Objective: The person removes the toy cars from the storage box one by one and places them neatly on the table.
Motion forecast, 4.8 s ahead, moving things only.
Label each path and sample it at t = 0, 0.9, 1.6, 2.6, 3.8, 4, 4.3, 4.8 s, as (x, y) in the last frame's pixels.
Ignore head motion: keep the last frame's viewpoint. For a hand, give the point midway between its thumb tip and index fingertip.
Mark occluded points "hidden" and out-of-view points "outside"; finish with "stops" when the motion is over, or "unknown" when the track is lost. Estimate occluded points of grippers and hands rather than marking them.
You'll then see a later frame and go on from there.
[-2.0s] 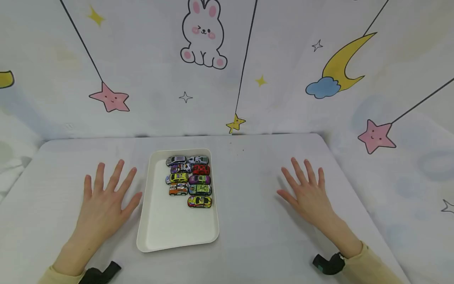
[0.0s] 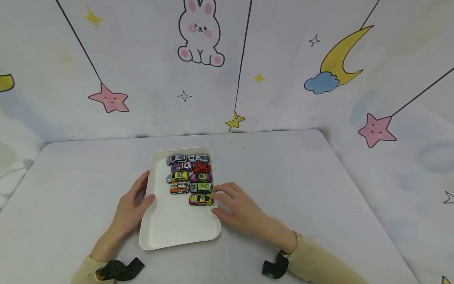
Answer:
yellow toy car with pink trim: (201, 200) (196, 200) (198, 201) (199, 192) (235, 164) (235, 165) (237, 164) (238, 164)
right hand: (212, 206) (206, 203) (205, 203) (206, 195) (240, 168) (242, 167) (244, 165) (245, 164)

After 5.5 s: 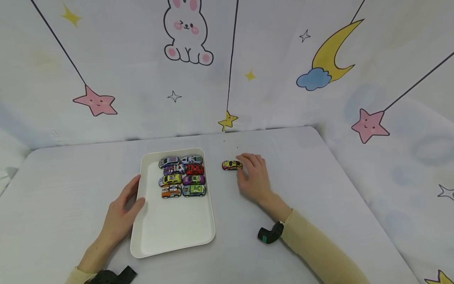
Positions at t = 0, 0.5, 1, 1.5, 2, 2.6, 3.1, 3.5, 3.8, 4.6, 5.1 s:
green and blue toy car: (194, 190) (194, 190) (194, 190) (192, 191) (195, 198) (195, 200) (193, 197) (193, 194) (201, 188) (227, 177) (231, 178)
right hand: (238, 164) (202, 204) (199, 209) (196, 201) (198, 200) (198, 202) (197, 200) (198, 197) (205, 191) (232, 179) (236, 178)

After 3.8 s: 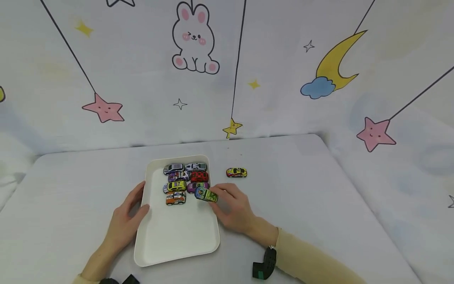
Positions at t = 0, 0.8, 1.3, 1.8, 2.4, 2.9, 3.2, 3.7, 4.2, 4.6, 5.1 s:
green and blue toy car: (206, 194) (232, 184) (235, 184) (236, 183) stops
right hand: (210, 197) (236, 186) (240, 185) (241, 183) (242, 181) (243, 180) (243, 180) (243, 180) (241, 181) (216, 190) (201, 188)

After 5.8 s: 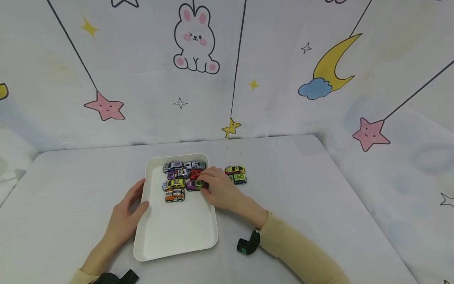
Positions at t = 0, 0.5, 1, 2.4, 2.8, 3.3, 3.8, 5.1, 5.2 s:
purple and green toy car: (196, 185) (197, 186) (197, 188) (193, 183) (200, 177) (214, 178) (228, 183) (232, 186) (232, 186)
right hand: (200, 186) (201, 187) (201, 188) (198, 184) (205, 180) (220, 179) (235, 184) (238, 187) (238, 187)

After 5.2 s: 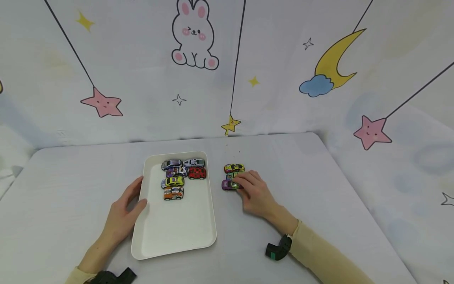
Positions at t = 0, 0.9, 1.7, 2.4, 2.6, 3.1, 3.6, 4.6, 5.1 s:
purple and green toy car: (231, 185) (234, 186) (234, 187) (237, 188) (238, 188) stops
right hand: (237, 185) (242, 185) (240, 183) (226, 186) (215, 188) (198, 178) (196, 173) stops

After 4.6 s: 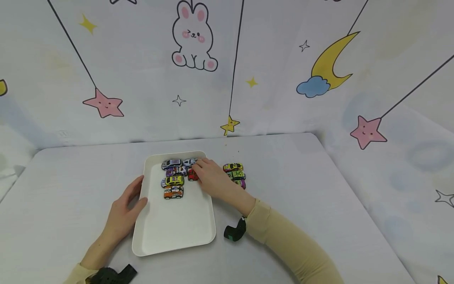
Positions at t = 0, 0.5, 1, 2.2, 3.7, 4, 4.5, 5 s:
red toy car: (194, 175) (193, 176) (193, 176) (198, 172) (252, 165) stops
right hand: (196, 174) (196, 173) (195, 173) (200, 173) (257, 164) stops

